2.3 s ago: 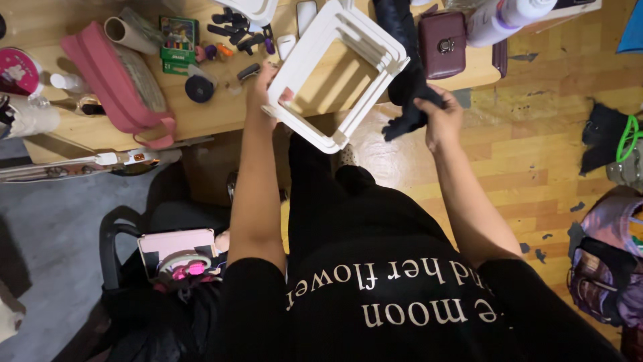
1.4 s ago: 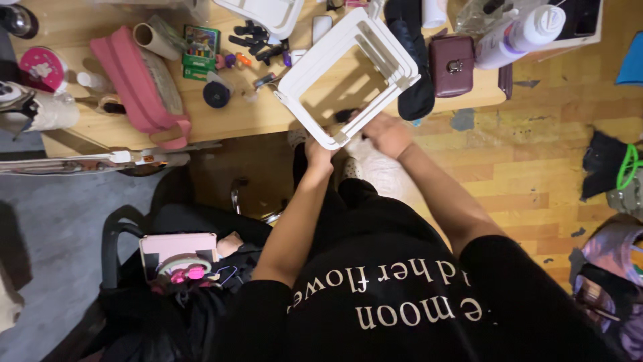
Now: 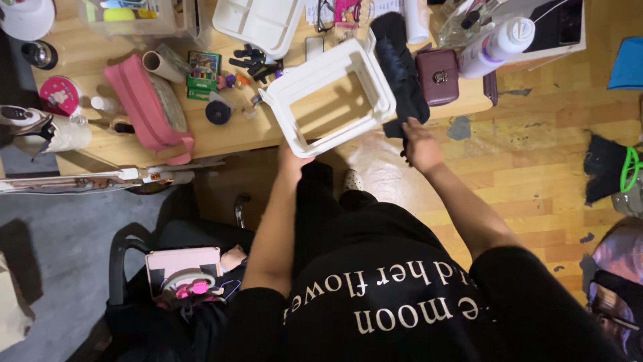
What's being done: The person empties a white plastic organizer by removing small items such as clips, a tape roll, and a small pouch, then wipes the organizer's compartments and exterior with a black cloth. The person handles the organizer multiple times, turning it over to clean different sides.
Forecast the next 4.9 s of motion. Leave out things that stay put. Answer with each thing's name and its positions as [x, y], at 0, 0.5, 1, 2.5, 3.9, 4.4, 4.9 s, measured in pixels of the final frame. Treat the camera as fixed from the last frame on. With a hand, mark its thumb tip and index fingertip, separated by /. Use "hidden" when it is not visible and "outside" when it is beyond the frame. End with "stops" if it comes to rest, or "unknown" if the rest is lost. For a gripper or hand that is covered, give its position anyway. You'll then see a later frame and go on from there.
white plastic organizer frame: [328, 98] [320, 114] [324, 116] [359, 107] [348, 113] [348, 110] [338, 108]
black cleaning cloth: [400, 133] [369, 139] [369, 116] [415, 143] [386, 103] [374, 166] [420, 115]
left hand: [297, 136]/[300, 132] [283, 136]/[286, 139] [287, 137]/[289, 141] [280, 119]/[283, 114] [313, 113]/[314, 125] [315, 110]/[316, 122] [298, 100]/[297, 85]
right hand: [405, 144]/[403, 124] [372, 120]/[373, 96] [362, 94]/[365, 99] [430, 110]/[425, 110] [384, 91]/[389, 86] [376, 164]/[371, 152] [426, 110]/[432, 101]

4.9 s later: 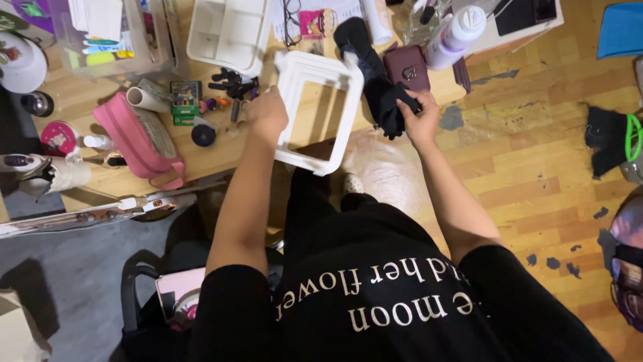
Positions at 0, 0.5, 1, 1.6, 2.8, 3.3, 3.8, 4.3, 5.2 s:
white plastic organizer frame: [315, 111] [291, 137] [290, 140] [295, 132] [296, 106] [293, 113] [287, 118] [289, 115] [298, 109]
black cleaning cloth: [395, 109] [355, 108] [344, 136] [371, 143] hidden [383, 137] [347, 111] [345, 116] [395, 127]
left hand: [275, 108]/[273, 94] [309, 108]/[296, 100] [309, 108]/[296, 98] [305, 102]/[291, 93] [331, 143]/[321, 126] [299, 157]/[305, 144] [352, 144]/[326, 109] [336, 154]/[332, 120] [338, 96]/[331, 88]
right hand: [400, 103]/[404, 94] [354, 99]/[356, 89] [325, 116]/[330, 106] [356, 139]/[364, 123] [311, 179]/[304, 172] [394, 131]/[391, 119] [351, 137]/[342, 120] [356, 123]/[345, 113] [416, 109]/[405, 99]

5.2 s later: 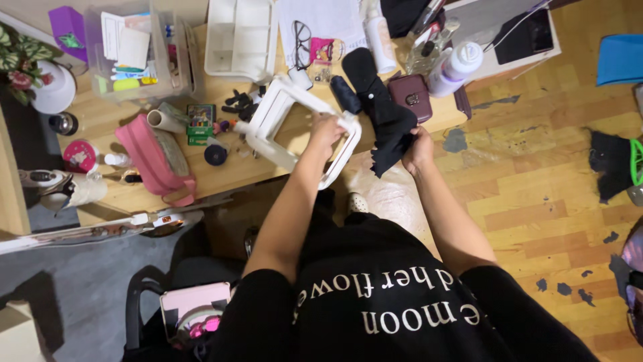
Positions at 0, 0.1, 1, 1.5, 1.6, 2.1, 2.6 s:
white plastic organizer frame: [299, 129] [297, 133] [276, 151] [285, 137] [286, 140] [286, 138] [281, 132]
black cleaning cloth: [393, 144] [398, 137] [345, 134] [324, 143] [322, 139] [326, 173] [380, 162]
left hand: [337, 116]/[331, 109] [327, 119]/[328, 118] [300, 156]/[302, 152] [314, 153]/[316, 161] [314, 153]/[316, 160] [315, 151]/[315, 160] [320, 139]/[310, 129]
right hand: [413, 127]/[402, 118] [419, 122]/[405, 115] [328, 124]/[351, 107] [334, 157]/[328, 149] [334, 153]/[332, 145] [326, 186]/[317, 172] [385, 156]/[376, 148]

